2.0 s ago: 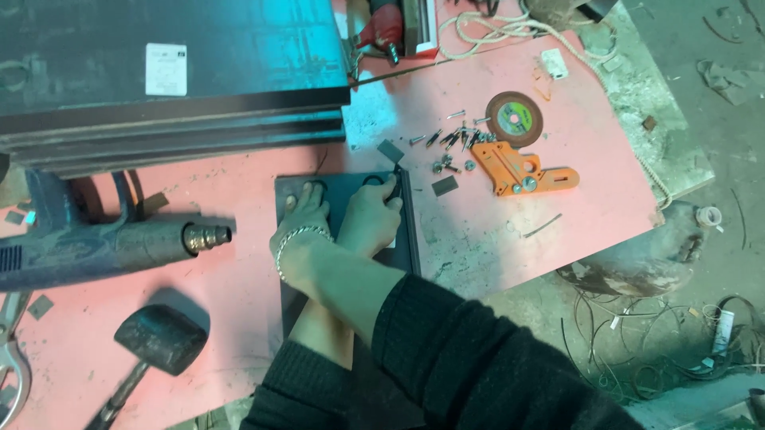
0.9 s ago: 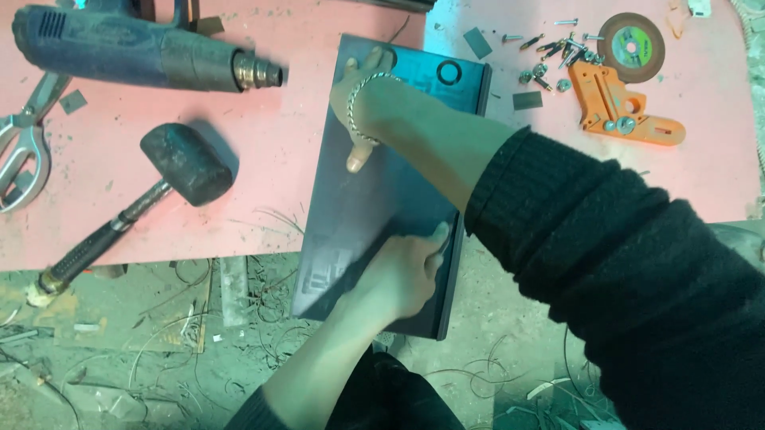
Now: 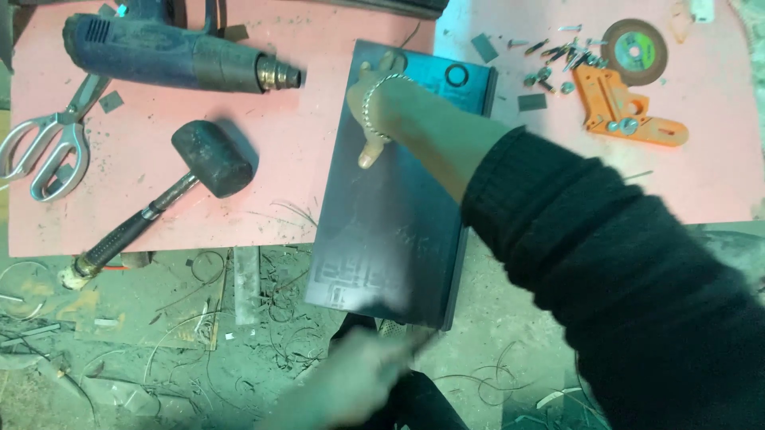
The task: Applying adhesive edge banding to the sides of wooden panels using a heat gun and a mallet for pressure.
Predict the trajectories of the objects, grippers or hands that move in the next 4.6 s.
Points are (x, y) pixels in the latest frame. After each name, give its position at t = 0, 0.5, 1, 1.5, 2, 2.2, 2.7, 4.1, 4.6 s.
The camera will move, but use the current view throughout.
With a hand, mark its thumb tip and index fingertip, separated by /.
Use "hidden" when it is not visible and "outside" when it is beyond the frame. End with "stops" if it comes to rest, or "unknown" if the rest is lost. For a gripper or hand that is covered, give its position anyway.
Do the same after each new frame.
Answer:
black utility knife blade: (423, 343) (479, 77) (484, 97) (444, 282) (463, 194) (470, 160) (486, 82) (335, 146) (319, 153)
left hand: (427, 332)/(421, 329) (475, 95)/(472, 79) (475, 104)/(465, 88) (431, 300)/(445, 266) (411, 333)/(414, 330) (436, 200)/(440, 176) (479, 93)/(476, 82) (336, 168)/(323, 149) (380, 198)/(378, 165)
right hand: (368, 168)/(367, 97) (370, 157)/(372, 66) (341, 99)/(365, 75) (367, 173)/(365, 102) (367, 171)/(379, 110) (370, 160)/(368, 88) (376, 165)/(367, 71) (478, 272)/(455, 280) (449, 287)/(434, 294)

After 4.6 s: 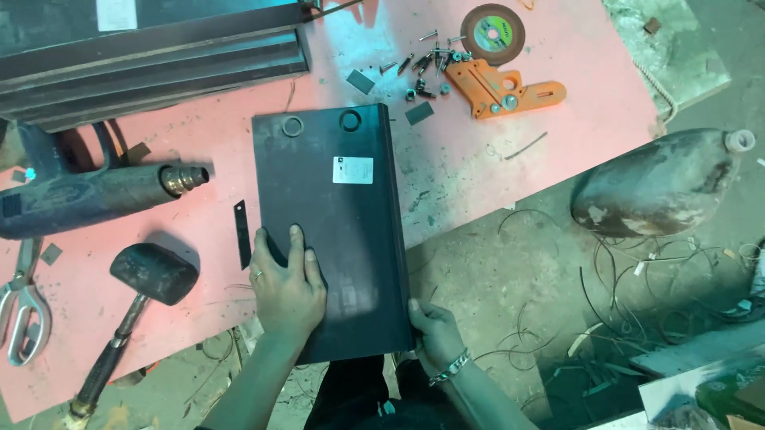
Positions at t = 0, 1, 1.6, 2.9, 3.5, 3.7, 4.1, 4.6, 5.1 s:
dark wooden panel with white label: (333, 233) (327, 221) (330, 224) (323, 220) (323, 220) (323, 220) (323, 220) (327, 226) (432, 209)
black utility knife blade: (241, 234) (241, 234) (241, 223) (351, 113) (388, 313) (407, 374) (255, 269) (221, 209) (221, 209)
left hand: (309, 254)/(297, 225) (302, 252)/(296, 229) (246, 232)/(239, 227) (378, 154)/(382, 146) (385, 325)/(393, 325) (396, 389)/(419, 366) (257, 295)/(262, 271) (245, 188)/(245, 166) (294, 192)/(293, 170)
right hand: (410, 300)/(398, 311) (403, 272)/(406, 284) (395, 280)/(400, 279) (271, 205)/(272, 190) (276, 243)/(284, 212) (285, 229)/(294, 190) (309, 172)/(317, 137) (412, 223)/(416, 267) (447, 142)/(477, 138)

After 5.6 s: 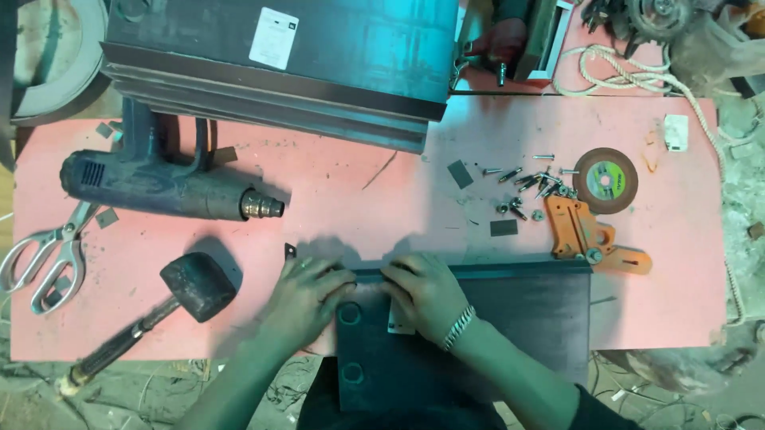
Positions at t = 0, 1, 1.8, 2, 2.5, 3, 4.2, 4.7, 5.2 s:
dark wooden panel with white label: (464, 334) (435, 354) (439, 362) (442, 359) (447, 360) (446, 356) (458, 360) (454, 359) (458, 352)
left hand: (355, 288)/(355, 279) (338, 288)/(338, 287) (373, 296)/(371, 293) (374, 292)/(373, 293) (401, 301)/(401, 295) (420, 286)/(417, 289) (477, 293)/(473, 290) (505, 285)/(502, 290) (546, 298)/(536, 294)
right hand: (383, 284)/(382, 269) (349, 285)/(349, 283) (387, 294)/(387, 286) (385, 293)/(386, 285) (426, 296)/(424, 289) (424, 286)/(426, 286) (504, 296)/(505, 289) (502, 288)/(500, 286) (544, 295)/(543, 286)

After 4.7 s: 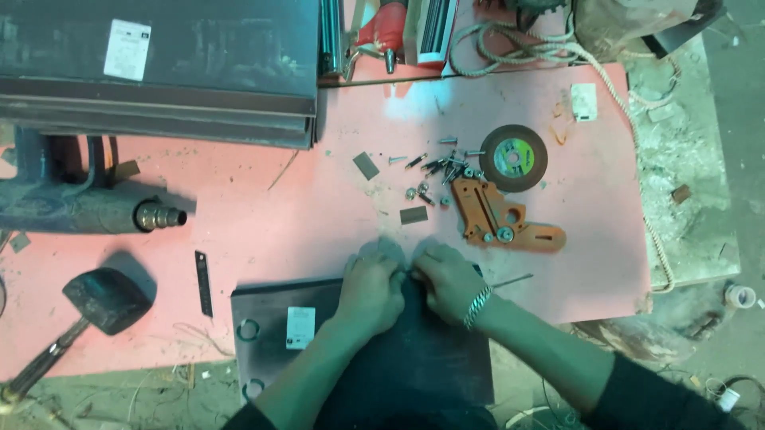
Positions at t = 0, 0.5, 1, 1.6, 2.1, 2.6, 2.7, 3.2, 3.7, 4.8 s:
dark wooden panel with white label: (362, 349) (362, 342) (360, 348) (363, 346) (358, 348) (357, 358) (353, 352) (365, 341) (341, 347) (332, 352)
thin dark strip of edge banding: hidden hidden (446, 270) (425, 280) (398, 338) (241, 358) (129, 371) (191, 403) hidden hidden
left hand: (402, 272)/(404, 276) (441, 281)/(436, 277) (442, 267)/(440, 272) (382, 307)/(385, 282) (379, 310)/(380, 288) (269, 368)/(282, 367) (172, 376)/(188, 373) outside/(196, 423) outside (221, 320)/(227, 308)
right hand: (414, 273)/(414, 272) (451, 277)/(451, 268) (449, 268)/(453, 267) (470, 289)/(469, 277) (439, 394)/(430, 382) (399, 284)/(400, 261) (404, 285)/(415, 269) (429, 276)/(434, 269) (324, 285)/(328, 275) (243, 309)/(237, 303)

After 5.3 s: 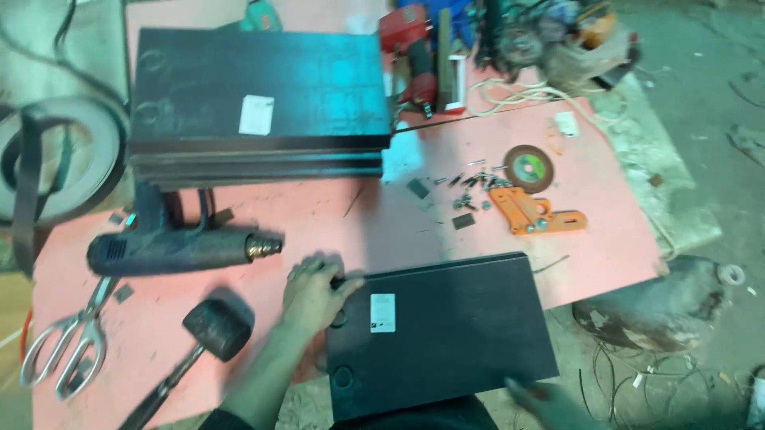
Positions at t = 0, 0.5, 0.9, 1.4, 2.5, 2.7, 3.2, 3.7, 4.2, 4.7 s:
dark wooden panel with white label: (440, 332) (495, 310) (436, 321) (425, 295) (398, 316) stops
black utility knife blade: (297, 304) (297, 304) (297, 304) (285, 356) (277, 380) stops
left hand: (364, 283)/(340, 282) (368, 341)/(363, 320) (298, 333)/(284, 326) (289, 365)/(280, 363) (268, 407)/(272, 400) (264, 405)/(267, 394) (265, 402)/(265, 391) (273, 401)/(274, 395) stops
right hand: (506, 376)/(509, 405) (553, 315)/(539, 299) (418, 240)/(433, 251) (386, 241)/(410, 248) (281, 369)/(272, 368) stops

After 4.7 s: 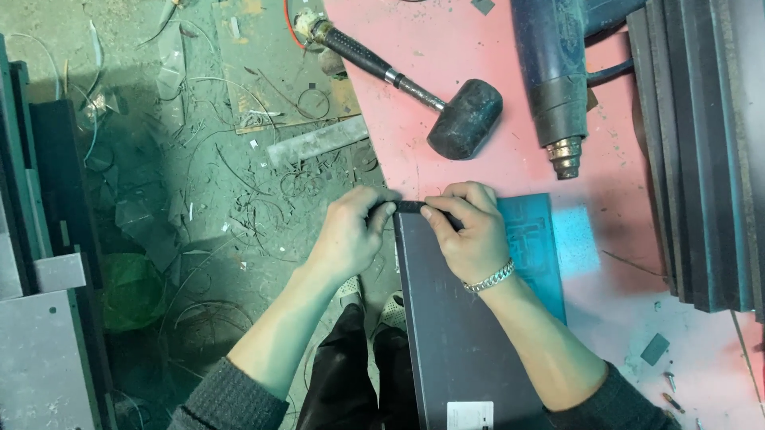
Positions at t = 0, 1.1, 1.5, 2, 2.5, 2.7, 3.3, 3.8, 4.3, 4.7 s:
black utility knife blade: (409, 207) (415, 217) (410, 216) (411, 233) (413, 255) (418, 281) (413, 348) (410, 273) (415, 237) (415, 250)
left hand: (393, 205)/(396, 205) (400, 213)/(396, 220) (393, 217)/(391, 222) (393, 234)/(392, 238) (397, 262)/(399, 263) (398, 289)/(403, 285) (356, 339)/(390, 324) (386, 276)/(381, 285) (399, 240)/(399, 244) (404, 257)/(396, 264)
right hand: (429, 207)/(430, 202) (432, 212)/(433, 211) (428, 214)/(429, 212) (427, 225)/(426, 227) (431, 251)/(429, 252) (436, 279)/(432, 276) (429, 354)/(422, 347) (508, 278)/(484, 246) (432, 234)/(431, 229) (439, 252)/(430, 248)

